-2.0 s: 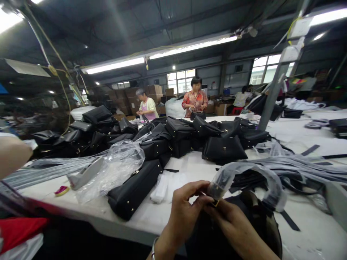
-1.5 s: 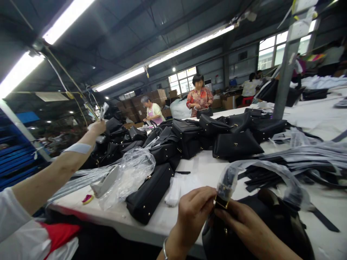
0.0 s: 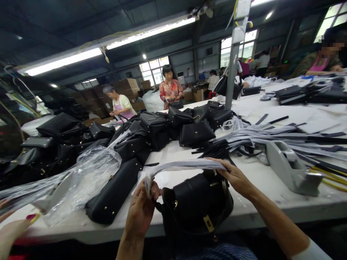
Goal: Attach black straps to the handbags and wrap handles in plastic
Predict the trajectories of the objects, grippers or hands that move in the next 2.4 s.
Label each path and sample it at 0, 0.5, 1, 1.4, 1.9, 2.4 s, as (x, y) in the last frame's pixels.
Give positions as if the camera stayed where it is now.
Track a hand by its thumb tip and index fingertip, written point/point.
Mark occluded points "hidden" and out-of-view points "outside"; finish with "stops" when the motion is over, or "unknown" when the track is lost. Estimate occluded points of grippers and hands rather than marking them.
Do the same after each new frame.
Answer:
black handbag with plastic-wrapped handle: (195, 204) (192, 201) (189, 198) (185, 200) (182, 200) (185, 198)
left hand: (146, 185)/(154, 184) (151, 202)/(159, 197) (172, 220)/(166, 209) (168, 217)/(169, 212) (166, 209)/(168, 203) (168, 200)/(169, 196)

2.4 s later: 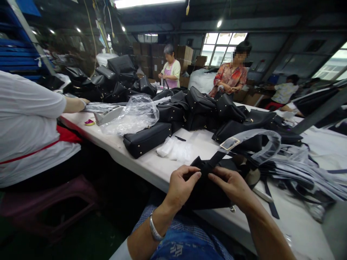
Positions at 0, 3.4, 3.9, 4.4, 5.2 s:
black handbag with plastic-wrapped handle: (220, 182) hidden hidden hidden (220, 191)
small clear plastic sleeve: hidden hidden (186, 146) (176, 187) (166, 208)
left hand: (201, 173)/(201, 171) (194, 144)/(191, 144) (195, 139)/(192, 138) (179, 186)/(178, 189) (169, 208)/(167, 211)

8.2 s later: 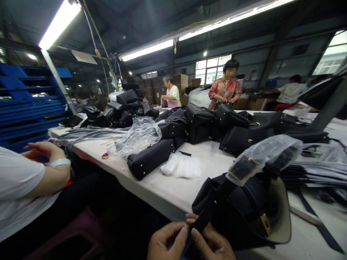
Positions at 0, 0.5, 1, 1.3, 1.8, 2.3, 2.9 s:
black handbag with plastic-wrapped handle: (244, 209) (247, 209) (251, 209) (248, 203) (248, 200) (247, 204) (246, 203)
small clear plastic sleeve: (187, 242) (204, 220) (204, 223) (202, 218) (202, 216) (202, 222) (202, 221)
right hand: (197, 227)/(189, 218) (210, 219)/(198, 208) (208, 217)/(199, 213) (208, 218)/(200, 208) (209, 211)/(203, 204) (205, 209)/(202, 211) (205, 214)/(202, 216)

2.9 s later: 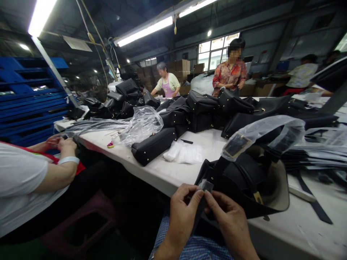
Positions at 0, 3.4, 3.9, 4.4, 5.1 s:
black handbag with plastic-wrapped handle: (244, 182) hidden (242, 185) (240, 185) (245, 189)
small clear plastic sleeve: (202, 198) hidden (205, 203) (202, 204) (210, 214)
right hand: (204, 192)/(202, 194) outside (210, 206)/(207, 217) (208, 207)/(203, 211) (199, 206)/(194, 204)

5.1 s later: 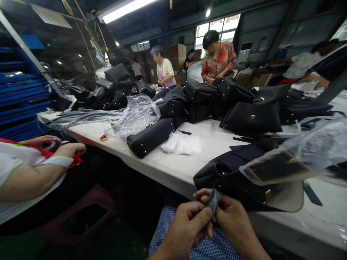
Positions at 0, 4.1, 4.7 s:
black handbag with plastic-wrapped handle: (249, 179) hidden (272, 186)
small clear plastic sleeve: hidden (225, 209) (231, 215)
left hand: (211, 204)/(210, 222) (209, 211)/(214, 214) (219, 227)/(223, 229)

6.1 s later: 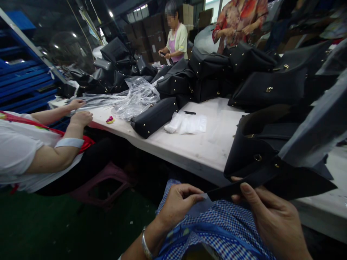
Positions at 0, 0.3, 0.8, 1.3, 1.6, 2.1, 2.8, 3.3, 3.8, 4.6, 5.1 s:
small clear plastic sleeve: (200, 206) (198, 205) (200, 207) (199, 207) (205, 204) (230, 192) (250, 181) (256, 180) (252, 189) (245, 185) hidden
left hand: (205, 197)/(204, 197) (205, 199)/(199, 197) (205, 199)/(204, 198) (206, 199)/(204, 198) (212, 191)/(209, 192) (248, 175)/(242, 176) (254, 183)/(247, 177) (243, 194)/(255, 185) (238, 208)/(252, 204) (253, 193)/(238, 181) unknown
right hand: (237, 187)/(231, 182) (238, 185)/(232, 184) (237, 185)/(231, 188) (234, 185)/(229, 186) (233, 187)/(228, 187) (255, 186)/(244, 192) (256, 181)/(249, 184) (262, 178)/(249, 185) (256, 185)/(251, 200) outside unknown

